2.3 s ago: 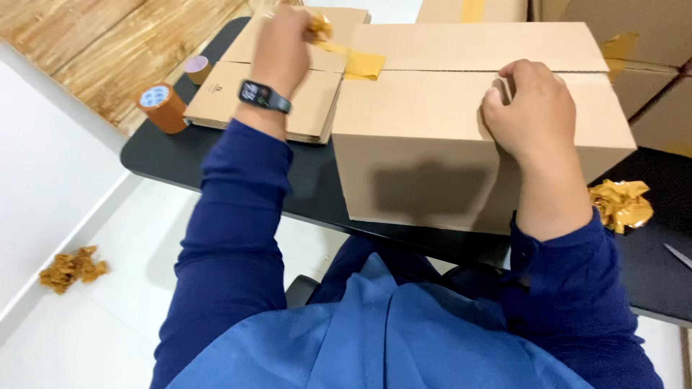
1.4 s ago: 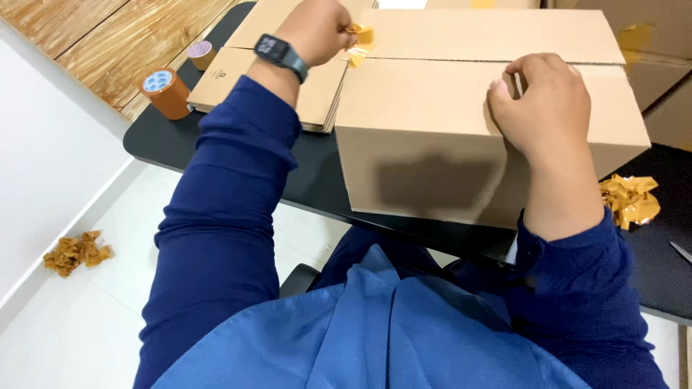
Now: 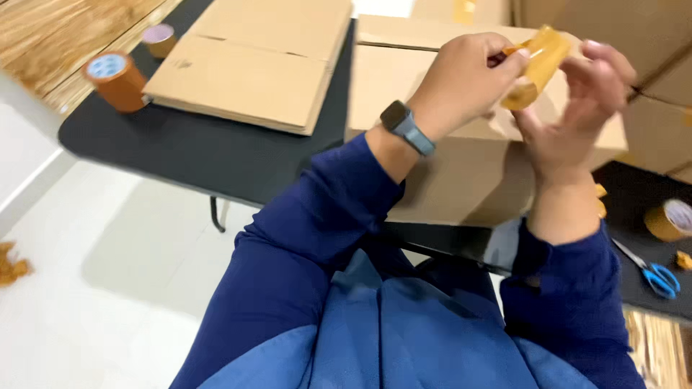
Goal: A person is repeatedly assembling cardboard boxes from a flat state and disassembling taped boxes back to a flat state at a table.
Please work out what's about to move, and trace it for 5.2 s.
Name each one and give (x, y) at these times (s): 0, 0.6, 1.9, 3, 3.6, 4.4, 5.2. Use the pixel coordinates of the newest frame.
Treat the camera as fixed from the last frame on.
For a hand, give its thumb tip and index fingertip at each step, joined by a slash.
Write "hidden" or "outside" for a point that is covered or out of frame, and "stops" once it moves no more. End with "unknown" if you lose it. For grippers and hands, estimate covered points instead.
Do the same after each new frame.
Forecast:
large cardboard box: (481, 124) (481, 124) (481, 124) (481, 124) (481, 124) (477, 117) (449, 108)
strip of yellow-brown packing tape: (536, 67) (527, 79) (498, 57) (585, 184) hidden hidden hidden
left hand: (524, 51)/(510, 81) (507, 92)/(519, 78) (475, 54)/(466, 24) (523, 93)/(515, 82) (526, 92)/(515, 82) (382, 90)/(343, 45) (346, 52)/(296, 8)
right hand: (513, 94)/(595, 69) (535, 53)/(537, 51) (564, 42)/(560, 33) (574, 198)/(584, 186) (559, 190)/(566, 197) (651, 102)/(644, 90) (542, 135)/(615, 76)

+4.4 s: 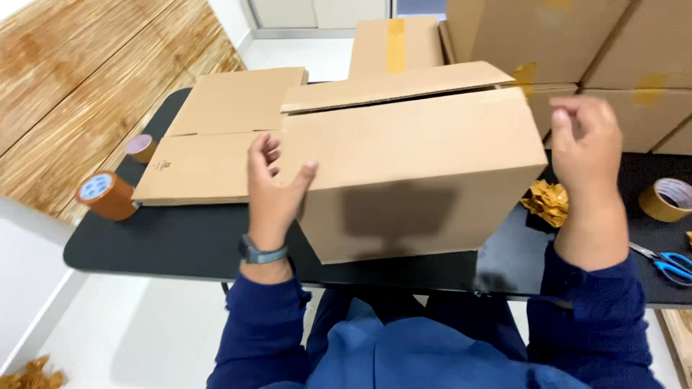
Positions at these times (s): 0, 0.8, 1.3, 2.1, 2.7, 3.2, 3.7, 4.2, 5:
large cardboard box: (411, 162) (378, 164) (369, 147) (369, 157) (381, 153) (381, 154) (381, 155) (382, 137) (436, 134)
left hand: (310, 165)/(269, 136) (273, 140)/(221, 118) (400, 202)/(360, 127) (321, 193)/(275, 151) (332, 205)/(269, 181) (328, 202)/(255, 191) (337, 206)/(281, 180) (373, 234)/(372, 187) (319, 183)/(315, 151)
right hand: (563, 114)/(554, 105) (463, 172)/(503, 111) (410, 191)/(450, 156) (465, 127)/(464, 120) (492, 113)/(508, 105) (357, 141)/(362, 112) (400, 126)/(412, 93) (389, 205)/(432, 147) (565, 131)/(557, 119)

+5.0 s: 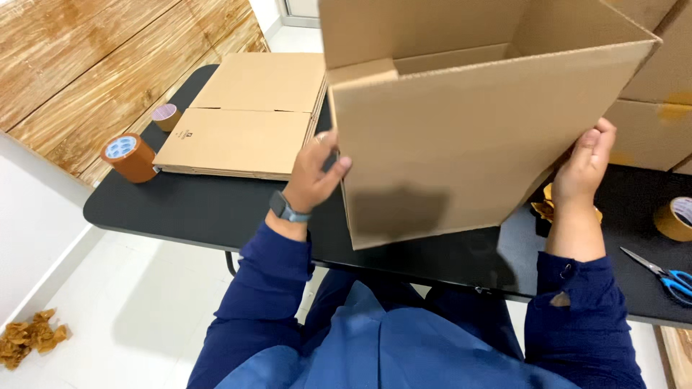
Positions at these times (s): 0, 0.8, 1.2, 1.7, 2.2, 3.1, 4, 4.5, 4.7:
large cardboard box: (465, 124) (399, 123) (406, 136) (390, 131) (359, 126) (356, 158) (384, 144) (414, 129) (413, 127)
left hand: (346, 158)/(345, 127) (431, 167)/(418, 128) (443, 127)/(429, 111) (409, 167)/(400, 101) (289, 142)/(290, 89) (203, 281)/(196, 147) (249, 91)/(224, 65) (260, 82)/(233, 57) (252, 81)/(212, 57)
right hand: (597, 133)/(589, 121) (413, 178)/(435, 154) (459, 163)/(463, 145) (442, 191)/(481, 158) (434, 181)/(452, 143) (445, 133)/(525, 56) (476, 92)/(515, 71) (575, 62)/(606, 17) (564, 52)/(623, 16)

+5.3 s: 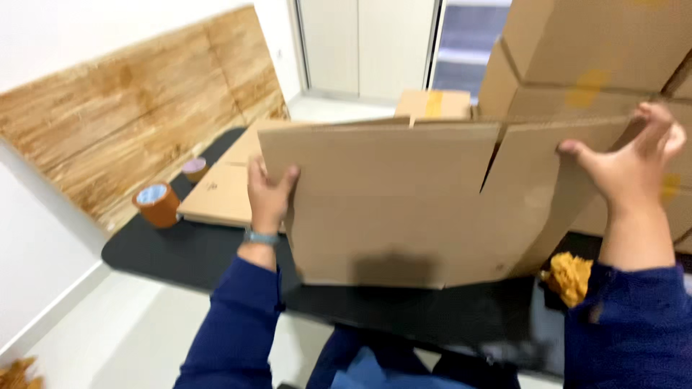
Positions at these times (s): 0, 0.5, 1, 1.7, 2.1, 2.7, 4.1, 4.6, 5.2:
large cardboard box: (438, 200) (443, 207) (436, 209) (444, 201) (432, 195) (420, 180) (270, 178) (264, 185) (264, 181)
left hand: (294, 167)/(275, 157) (317, 240)/(307, 227) (311, 243)/(300, 230) (307, 256)/(293, 243) (304, 257)/(292, 245) (289, 254)/(277, 244) (256, 234)/(235, 234) (263, 229)/(241, 236) (266, 232)/(235, 234)
right hand: (564, 153)/(642, 112) (583, 195)/(589, 187) (546, 244)/(571, 229) (524, 277)/(566, 265) (514, 275)/(538, 263) (510, 270)/(529, 258) (306, 206)/(312, 201) (308, 204)/(316, 204) (362, 218)/(368, 210)

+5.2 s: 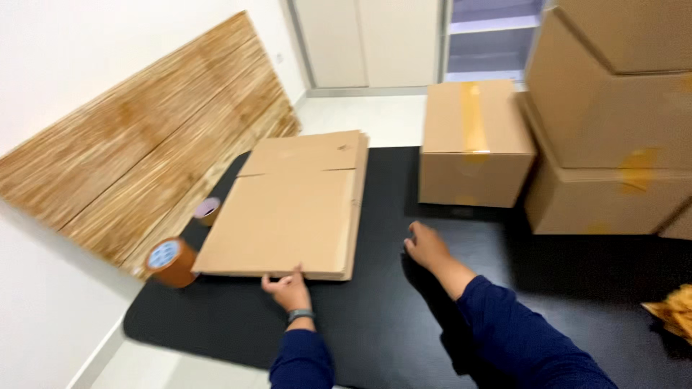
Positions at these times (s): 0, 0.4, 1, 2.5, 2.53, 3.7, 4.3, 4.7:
cardboard box sealed with yellow tape: (474, 140) (494, 142) (518, 130) (532, 312) (531, 318) (475, 352) (492, 346) (519, 349)
left hand: (299, 267)/(267, 274) (293, 268)/(265, 277) (333, 260)/(313, 250) (445, 316)/(413, 284) (442, 316)/(410, 283) (396, 317)/(352, 271) (372, 289)/(362, 267) (382, 278)/(374, 257)
right hand: (407, 241)/(411, 230) (477, 180)/(493, 144) (489, 167)/(496, 161) (531, 314)/(539, 300) (529, 319)/(538, 303) (572, 239)/(588, 227) (604, 273)/(601, 253) (586, 261)/(590, 242)

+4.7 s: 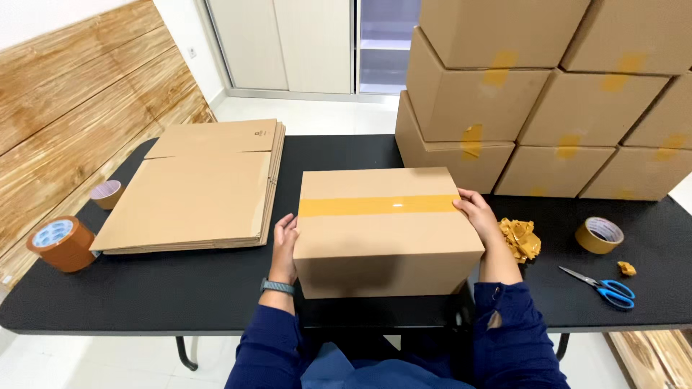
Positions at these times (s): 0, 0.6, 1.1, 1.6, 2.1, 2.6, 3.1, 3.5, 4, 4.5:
cardboard box sealed with yellow tape: (387, 227) (387, 225) (382, 228) (364, 220) stops
left hand: (298, 230)/(291, 216) (298, 228)/(295, 215) (305, 203)/(280, 183) (440, 213)/(436, 196) (441, 215)/(435, 209) stops
right hand: (449, 202)/(453, 190) (457, 201)/(459, 191) (453, 209)/(459, 201) (441, 205)/(449, 199) (455, 210)/(453, 202) (457, 211)/(451, 208) (452, 218)/(448, 212) stops

